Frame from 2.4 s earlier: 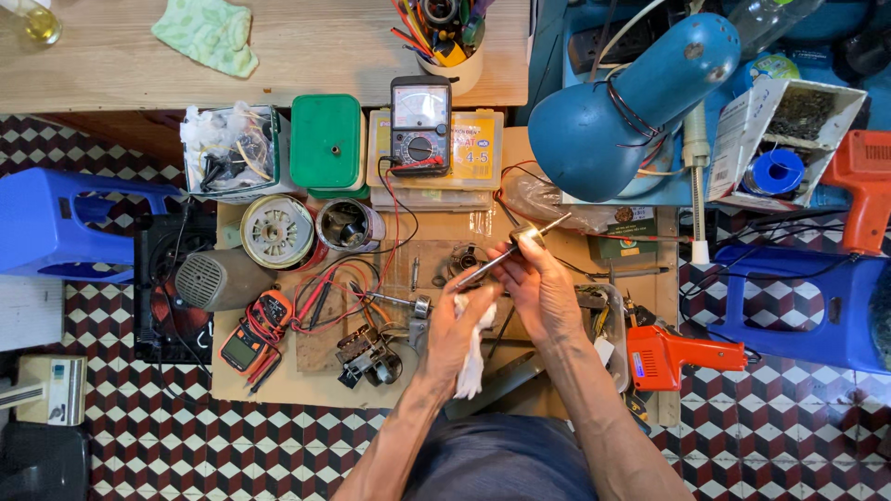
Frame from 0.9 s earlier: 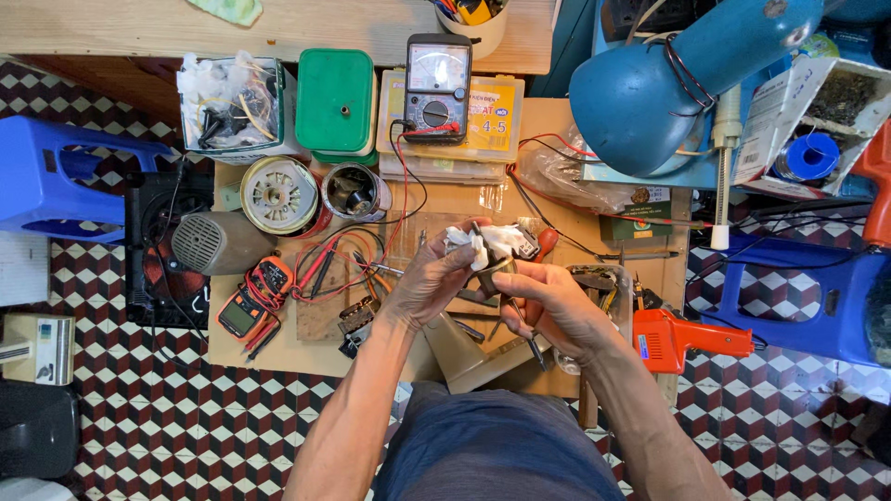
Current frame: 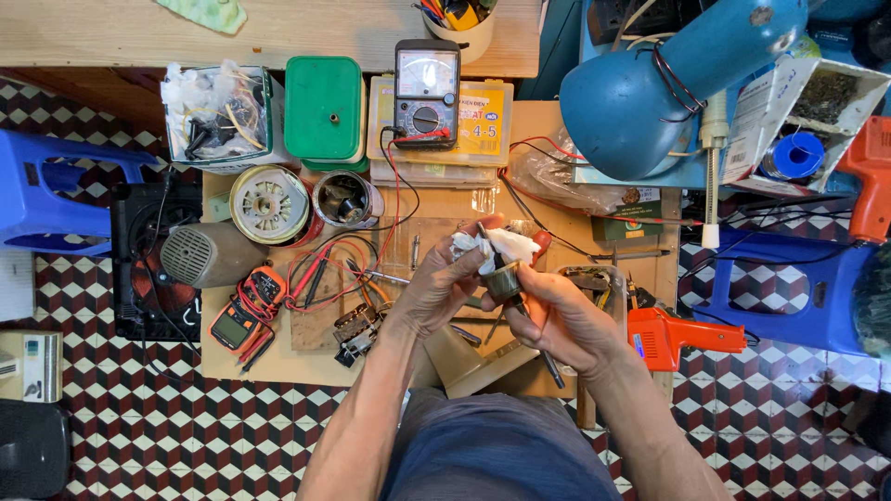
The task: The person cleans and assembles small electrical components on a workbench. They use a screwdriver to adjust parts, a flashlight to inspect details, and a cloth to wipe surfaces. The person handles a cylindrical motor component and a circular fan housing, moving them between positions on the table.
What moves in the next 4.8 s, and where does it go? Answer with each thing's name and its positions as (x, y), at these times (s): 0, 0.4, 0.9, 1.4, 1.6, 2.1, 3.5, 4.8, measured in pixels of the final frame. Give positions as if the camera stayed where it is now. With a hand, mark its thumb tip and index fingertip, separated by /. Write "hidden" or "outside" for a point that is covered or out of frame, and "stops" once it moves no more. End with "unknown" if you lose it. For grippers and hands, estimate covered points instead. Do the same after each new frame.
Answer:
metal motor rotor with long shaft: (504, 284) (510, 261) (516, 245) (517, 238) (522, 238) (528, 232) (554, 233) (560, 220)
white wiping cloth: (496, 248) (493, 237) (503, 218) (498, 212) (501, 212) (498, 215) (508, 249) (504, 231)
left hand: (479, 253)/(495, 223) (488, 239)/(492, 217) (485, 226)/(500, 202) (489, 219)/(494, 198) (495, 218)/(497, 198) (500, 217)/(497, 197) (531, 208)/(542, 209) (537, 200)/(540, 192)
right hand: (530, 266)/(496, 279) (500, 265)/(494, 266) (543, 226)/(493, 258) (540, 220)/(501, 239) (534, 224)/(509, 235) (522, 232)/(524, 233) (562, 228)/(537, 235) (560, 225)/(541, 222)

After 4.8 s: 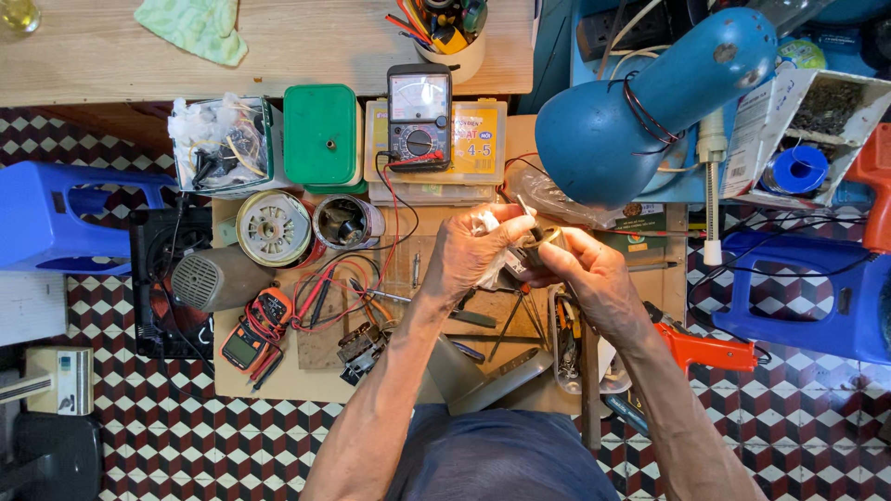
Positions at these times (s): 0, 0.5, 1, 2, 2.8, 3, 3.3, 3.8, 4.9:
metal motor rotor with long shaft: (548, 242) (551, 235) (551, 235) (523, 231) (535, 242) stops
white wiping cloth: (491, 253) (492, 253) (507, 272) (497, 286) stops
left hand: (523, 222)/(528, 213) (515, 212)/(524, 214) (536, 229)/(546, 242) (517, 242)/(524, 211) (532, 269)/(535, 216) (529, 270)/(531, 218) (530, 263)/(532, 213) (514, 226)/(536, 238) (519, 226)/(532, 246)
right hand: (547, 248)/(531, 243) (536, 257)/(546, 221) (530, 255)/(549, 211) (580, 240)/(602, 212) (571, 247)/(600, 211) (573, 249)/(598, 211) (585, 241)/(613, 206) (589, 238)/(610, 205) (589, 242)/(584, 228)

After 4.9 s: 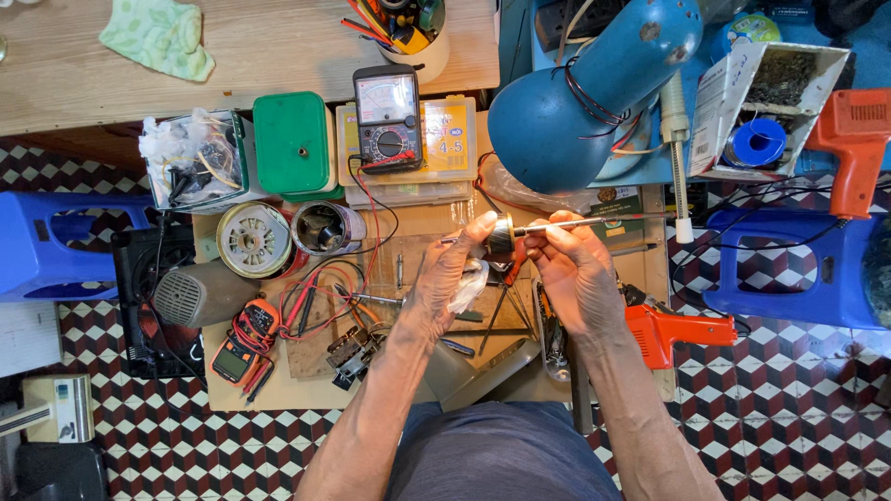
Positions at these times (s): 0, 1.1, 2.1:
metal motor rotor with long shaft: (500, 234) (501, 248) (503, 260)
white wiping cloth: (468, 285) (464, 299) (463, 315)
left hand: (483, 222)/(501, 241) (498, 267)/(493, 228) (497, 285)/(492, 251)
right hand: (557, 232)/(552, 219) (550, 243)/(553, 227) (554, 242)/(551, 241)

